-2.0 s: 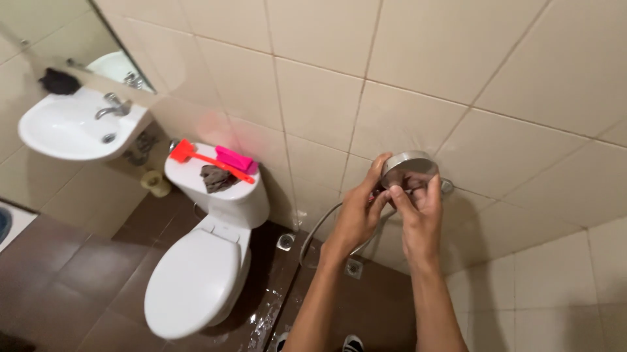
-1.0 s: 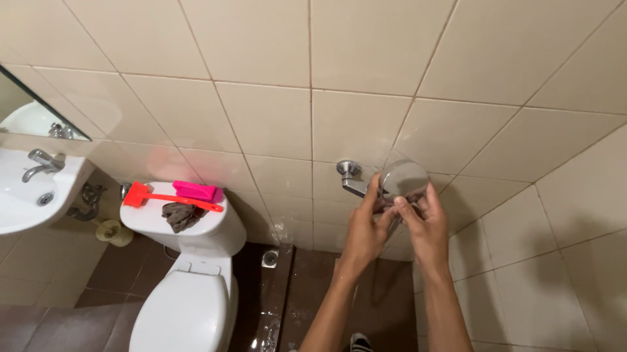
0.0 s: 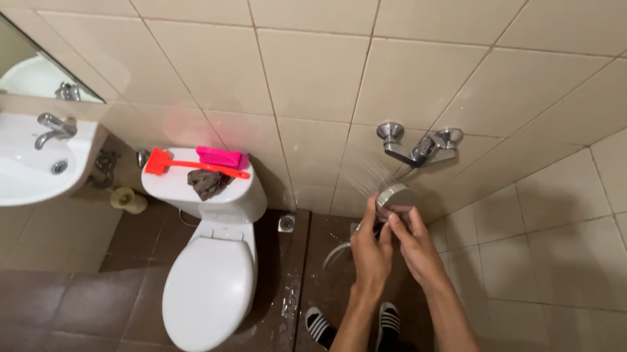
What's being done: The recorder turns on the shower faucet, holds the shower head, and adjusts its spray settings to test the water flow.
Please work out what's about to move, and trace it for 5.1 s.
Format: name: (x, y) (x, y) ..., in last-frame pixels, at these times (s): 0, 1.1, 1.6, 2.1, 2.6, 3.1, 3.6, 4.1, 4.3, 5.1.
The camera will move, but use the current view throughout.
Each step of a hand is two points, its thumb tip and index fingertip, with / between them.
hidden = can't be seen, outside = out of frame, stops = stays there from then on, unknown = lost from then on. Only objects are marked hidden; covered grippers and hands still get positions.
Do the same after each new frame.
chrome handheld shower head with hose: (395, 200) (545, 223) (618, 203) outside outside (599, 165) (565, 172) outside outside outside
left hand: (387, 224)/(374, 190) (536, 251)/(525, 206) (599, 230)/(606, 182) outside outside (573, 187)/(574, 152) (549, 196)/(541, 162) outside outside outside
right hand: (394, 217)/(389, 206) (543, 236)/(535, 222) (613, 218)/(609, 193) outside outside (575, 190)/(617, 136) (553, 195)/(572, 147) outside outside outside

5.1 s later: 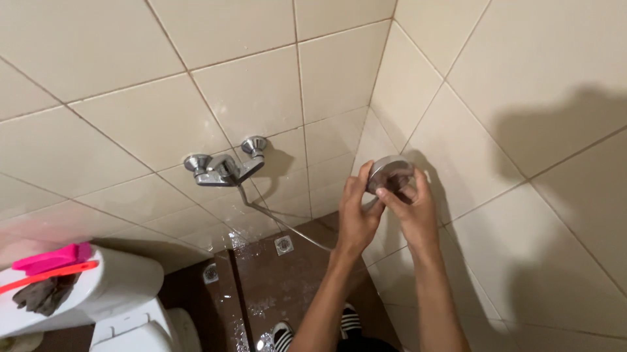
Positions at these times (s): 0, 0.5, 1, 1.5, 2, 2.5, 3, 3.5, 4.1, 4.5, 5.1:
chrome handheld shower head with hose: (391, 174) (365, 186) (365, 188) (411, 181) (392, 182) (337, 196) (310, 213) (291, 223) (227, 255) (207, 271) (253, 271)
left hand: (383, 198)/(370, 161) (361, 210)/(345, 177) (359, 214)/(344, 181) (403, 207)/(394, 169) (386, 206)/(369, 173) (340, 218)/(312, 195) (312, 236)/(282, 215) (293, 240)/(270, 234) (229, 277)/(200, 269) (202, 299)/(170, 287) (243, 296)/(220, 277)
right hand: (380, 189)/(400, 164) (357, 203)/(369, 177) (357, 209)/(363, 186) (403, 196)/(418, 179) (387, 197)/(393, 179) (339, 211)/(350, 183) (312, 227)/(314, 199) (295, 233)/(302, 205) (235, 265)/(244, 233) (211, 282)/(227, 246) (261, 276)/(284, 253)

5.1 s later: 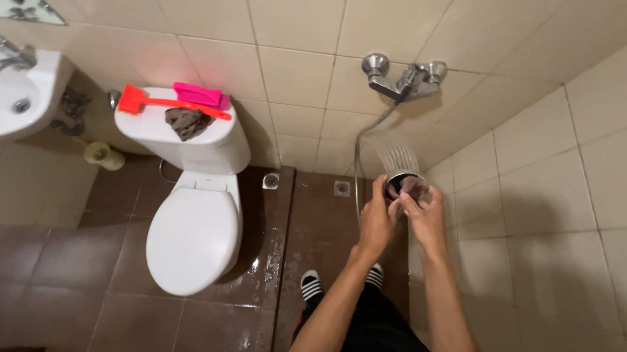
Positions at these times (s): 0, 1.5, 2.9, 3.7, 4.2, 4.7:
chrome handheld shower head with hose: (405, 186) (543, 249) (561, 275) (523, 270) (478, 253) (444, 229)
left hand: (398, 201)/(383, 175) (531, 263)/(534, 227) (554, 288)/(546, 256) (522, 284)/(503, 264) (478, 267)/(456, 256) (444, 247)/(424, 229)
right hand: (405, 195)/(425, 186) (534, 255)/(540, 244) (552, 283)/(548, 266) (533, 278)/(521, 259) (491, 262)/(474, 250) (455, 236)/(442, 221)

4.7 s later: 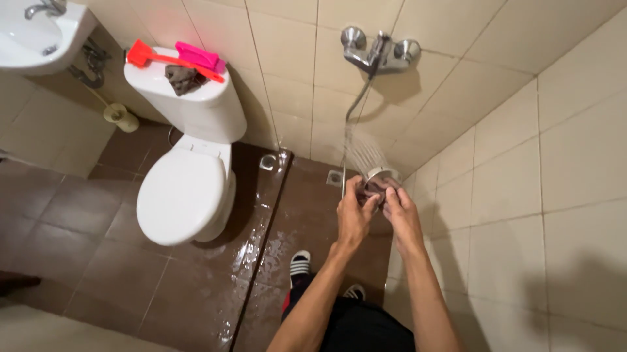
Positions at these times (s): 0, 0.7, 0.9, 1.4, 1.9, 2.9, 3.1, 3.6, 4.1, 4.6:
chrome handheld shower head with hose: (382, 183) (329, 162) (325, 164) (325, 164) (341, 156) (375, 128) (380, 109) (453, 35) outside outside
left hand: (377, 196)/(361, 178) (322, 176)/(306, 161) (318, 177)/(303, 163) (321, 175)/(305, 165) (327, 171)/(322, 141) (374, 145)/(358, 115) (382, 128)/(367, 97) (443, 63)/(423, 21) outside outside
right hand: (391, 190)/(386, 180) (339, 172)/(340, 168) (334, 172)/(333, 170) (334, 169)/(331, 173) (335, 169)/(349, 153) (374, 138)/(391, 112) (378, 122)/(395, 91) (443, 54)/(478, 6) outside outside

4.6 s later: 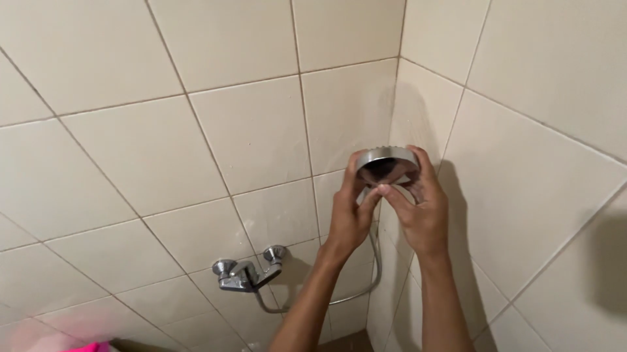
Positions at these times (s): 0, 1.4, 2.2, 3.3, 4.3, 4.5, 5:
chrome handheld shower head with hose: (387, 166) (146, 268) (199, 339) (206, 288) (237, 266) (231, 256) (212, 212)
left hand: (384, 187)/(364, 149) (164, 289)/(137, 266) outside/(198, 335) (219, 302)/(196, 290) (241, 287)/(218, 265) (232, 280)/(216, 254) (206, 241)/(192, 213)
right hand: (381, 187)/(408, 146) (149, 290)/(152, 240) outside/(211, 319) (234, 280)/(230, 274) (243, 263)/(239, 248) (223, 272)/(248, 234) (183, 237)/(226, 190)

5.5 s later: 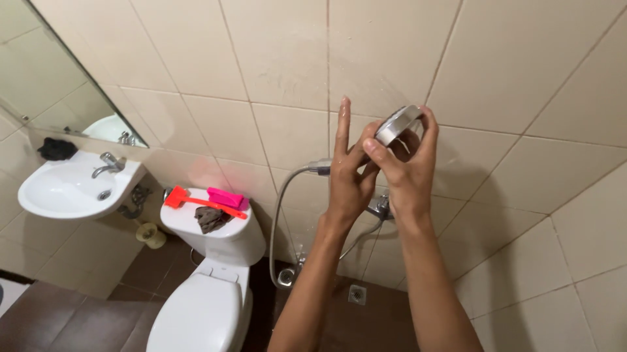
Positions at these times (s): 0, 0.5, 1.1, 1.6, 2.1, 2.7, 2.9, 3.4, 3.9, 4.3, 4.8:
chrome handheld shower head with hose: (400, 128) (343, 183) (321, 234) (314, 262) (339, 295) (403, 348) outside outside outside outside outside
left hand: (381, 152)/(381, 121) (330, 203)/(331, 180) (312, 252)/(305, 226) (309, 279)/(297, 255) (331, 311)/(322, 288) outside/(381, 330) outside/(391, 350) outside outside outside outside
right hand: (371, 142)/(417, 106) (322, 193)/(355, 166) (306, 246)/(334, 218) (312, 270)/(325, 248) (337, 303)/(342, 296) outside outside outside outside outside outside

